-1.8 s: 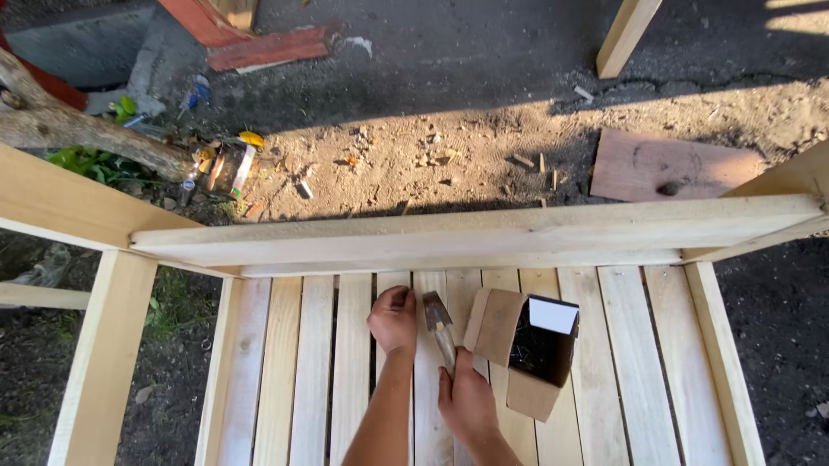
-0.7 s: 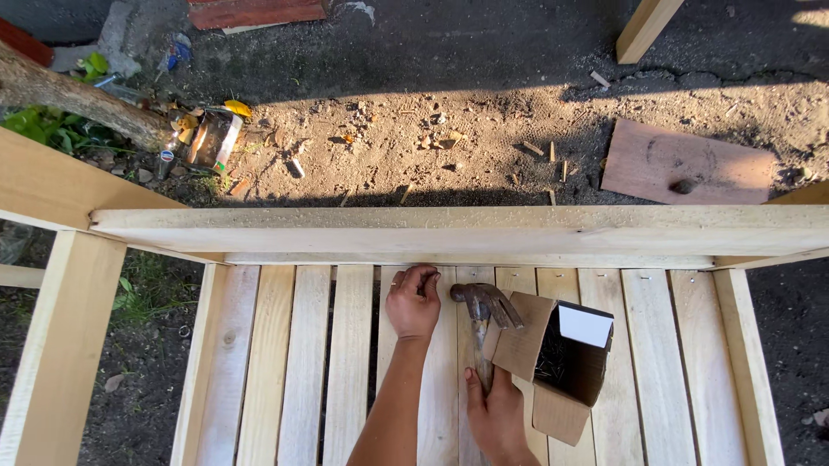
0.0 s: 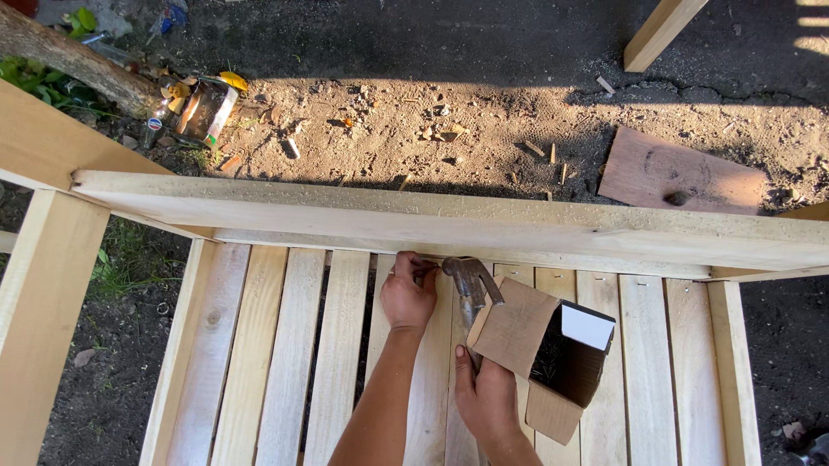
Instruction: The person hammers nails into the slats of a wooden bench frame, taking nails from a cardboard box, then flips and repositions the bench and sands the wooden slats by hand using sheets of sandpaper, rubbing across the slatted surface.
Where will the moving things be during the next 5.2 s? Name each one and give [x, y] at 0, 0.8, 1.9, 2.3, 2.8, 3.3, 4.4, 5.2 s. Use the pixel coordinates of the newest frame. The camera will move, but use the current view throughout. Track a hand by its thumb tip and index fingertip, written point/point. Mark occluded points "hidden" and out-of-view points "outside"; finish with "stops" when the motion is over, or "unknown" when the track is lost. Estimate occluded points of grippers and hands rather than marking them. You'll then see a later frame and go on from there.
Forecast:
claw hammer with wooden handle: [470, 324] [470, 316] [466, 315] [470, 315] [469, 320] hidden [485, 349] [483, 350]
left hand: [433, 269]/[420, 263] [433, 268]/[417, 263] [414, 286]/[386, 260] [413, 283]/[385, 259] [408, 283]/[386, 257] [485, 331]/[485, 320] [593, 366]/[591, 339] [375, 280]/[375, 272]
right hand: [460, 351]/[469, 348] [459, 348]/[470, 347] [453, 343]/[469, 328] [455, 342]/[476, 322] [456, 346]/[475, 335] [463, 367]/[486, 350] [481, 376]/[509, 351] [470, 377]/[492, 359]

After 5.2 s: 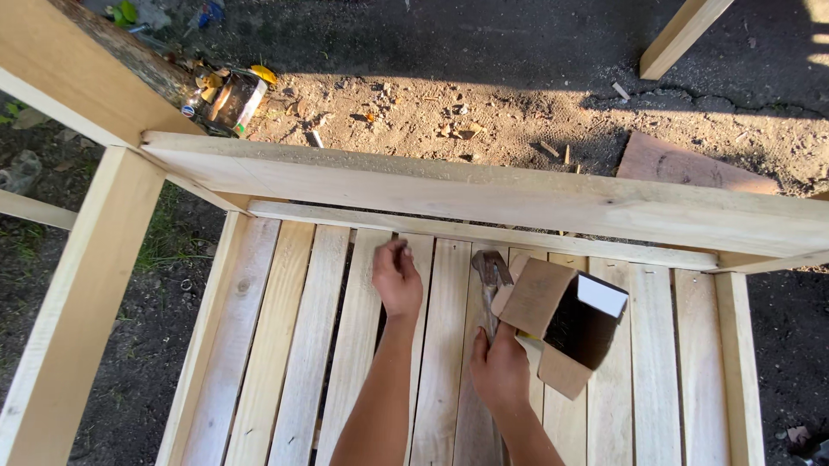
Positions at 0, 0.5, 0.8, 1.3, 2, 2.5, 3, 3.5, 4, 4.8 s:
claw hammer with wooden handle: [494, 311] [490, 310] [490, 314] [475, 300] [446, 280] [453, 283] [446, 283] [473, 321] [471, 329] [465, 292]
left hand: [400, 246]/[399, 239] [406, 246]/[407, 239] [408, 248]/[410, 242] [412, 246]/[405, 231] [413, 244]/[396, 232] [391, 261]/[385, 243] [391, 260]/[386, 246] [416, 260]/[414, 246] [588, 350]/[589, 351] [550, 384]/[555, 378]
right hand: [481, 333]/[501, 320] [477, 329]/[492, 329] [477, 332]/[492, 332] [462, 321]/[479, 303] [437, 300]/[451, 284] [443, 300]/[459, 277] [439, 300]/[451, 286] [468, 345]/[480, 334] [470, 355]/[487, 343] [466, 349]/[481, 331]

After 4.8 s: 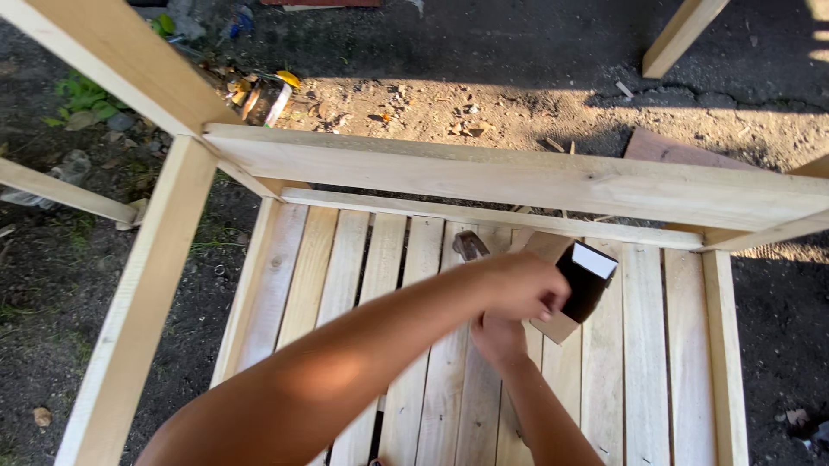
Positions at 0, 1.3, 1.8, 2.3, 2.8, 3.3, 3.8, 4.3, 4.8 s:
claw hammer with wooden handle: [471, 254] [427, 273] [462, 273] [436, 260] [405, 248] [431, 264] [417, 250] [411, 243] [467, 285]
left hand: [542, 319]/[547, 314] [373, 221]/[376, 216] [378, 223]/[380, 217] [383, 223]/[369, 213] [384, 223]/[366, 211] [383, 227]/[368, 216] [376, 260]/[383, 246] [376, 256]/[382, 245] [407, 260]/[412, 250]
right hand: [472, 302]/[486, 288] [422, 286]/[423, 294] [455, 285]/[455, 295] [427, 273]/[437, 269] [398, 259]/[412, 246] [427, 279]/[439, 271] [409, 264]/[422, 249] [409, 260]/[423, 253] [463, 301]/[474, 298]

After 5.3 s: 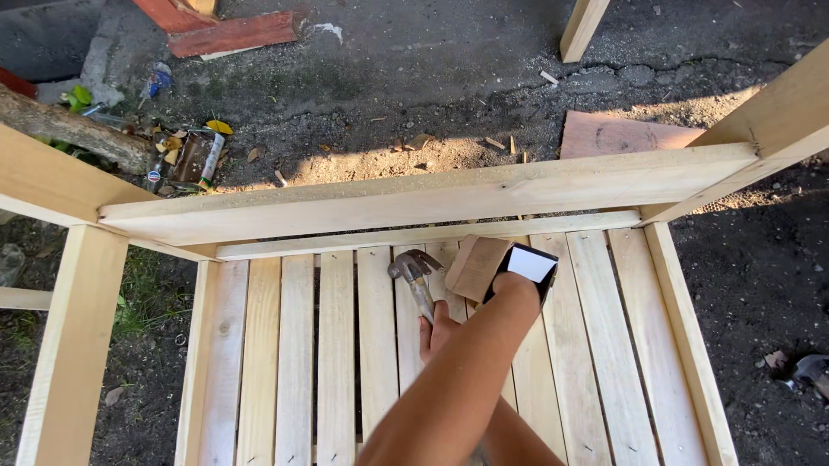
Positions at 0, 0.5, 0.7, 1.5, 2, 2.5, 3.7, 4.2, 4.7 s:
claw hammer with wooden handle: [424, 298] [425, 298] [422, 289] [381, 292] [335, 289] [357, 301] [312, 270] [328, 276] [302, 267]
small dark nail: hidden hidden hidden [276, 286] [277, 246] [281, 247] [277, 247] hidden hidden
left hand: [523, 302]/[523, 298] [523, 305]/[526, 293] [527, 311]/[528, 292] [280, 284]/[279, 280] [281, 247]/[278, 247] [283, 248]/[282, 249] [290, 254]/[288, 251] [272, 268]/[259, 258] [266, 270]/[255, 260]
right hand: [425, 320]/[438, 316] [426, 320]/[438, 313] [421, 321]/[428, 303] [377, 309]/[389, 296] [332, 303]/[345, 294] [357, 320]/[369, 313] [314, 286]/[328, 279] [324, 289]/[337, 280] [305, 282]/[320, 274]

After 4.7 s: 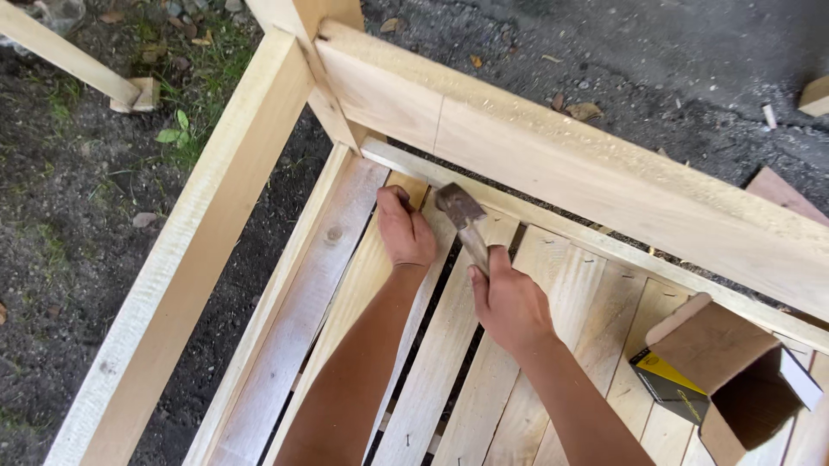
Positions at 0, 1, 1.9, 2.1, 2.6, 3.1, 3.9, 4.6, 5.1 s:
claw hammer with wooden handle: [477, 249] [550, 325] [574, 306] [573, 339] [571, 360] [515, 338] [479, 287] [479, 289] [438, 247]
small dark nail: hidden hidden hidden hidden [397, 258] [414, 275] [391, 184] [396, 189] [390, 186]
left hand: [409, 216]/[405, 199] [694, 427]/[686, 418] [682, 439]/[687, 427] [495, 302]/[504, 296] [413, 289]/[410, 282] [423, 281]/[423, 277] [394, 189]/[392, 187] [399, 192]/[395, 190] [397, 200]/[396, 193]
right hand: [476, 271]/[494, 268] [548, 355]/[560, 350] [557, 359]/[574, 358] [558, 357]/[574, 359] [552, 364]/[550, 374] [499, 352]/[504, 356] [469, 300]/[481, 302] [467, 303]/[478, 303] [432, 266]/[448, 258]

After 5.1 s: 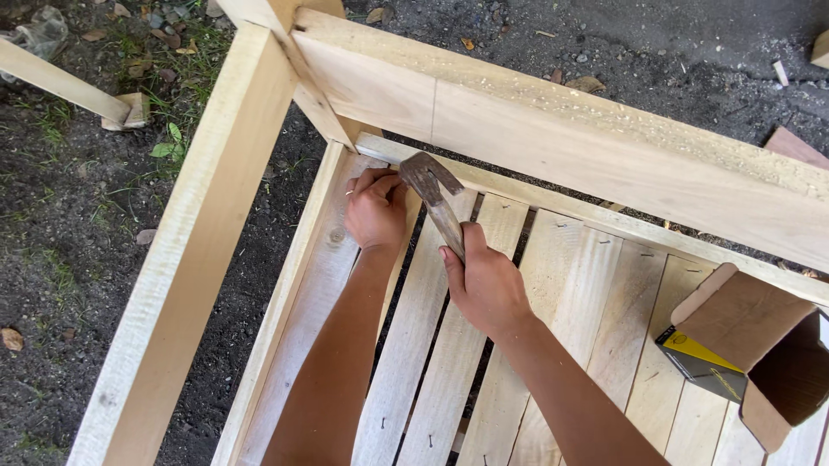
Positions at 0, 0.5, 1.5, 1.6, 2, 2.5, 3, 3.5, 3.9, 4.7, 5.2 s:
claw hammer with wooden handle: [449, 230] [451, 239] [551, 321] [533, 314] [468, 264] [417, 232] [594, 350] outside outside outside outside
open cardboard box of nails: [756, 355] [756, 355] [756, 355] [756, 355] [756, 355] [756, 355] [756, 355] [738, 397] [718, 407] outside outside
left hand: [402, 186]/[401, 179] [387, 201]/[387, 195] [434, 208]/[430, 161] [419, 203]/[411, 160] [396, 222]/[371, 187] [392, 226]/[371, 186] [391, 235]/[384, 203] [662, 359]/[665, 338] [663, 387]/[676, 359] outside outside
right hand: [445, 251]/[462, 242] [432, 262]/[450, 259] [509, 290]/[529, 279] [508, 279]/[529, 273] [487, 259]/[503, 249] [450, 226]/[468, 212] [593, 335]/[608, 333] outside outside outside outside

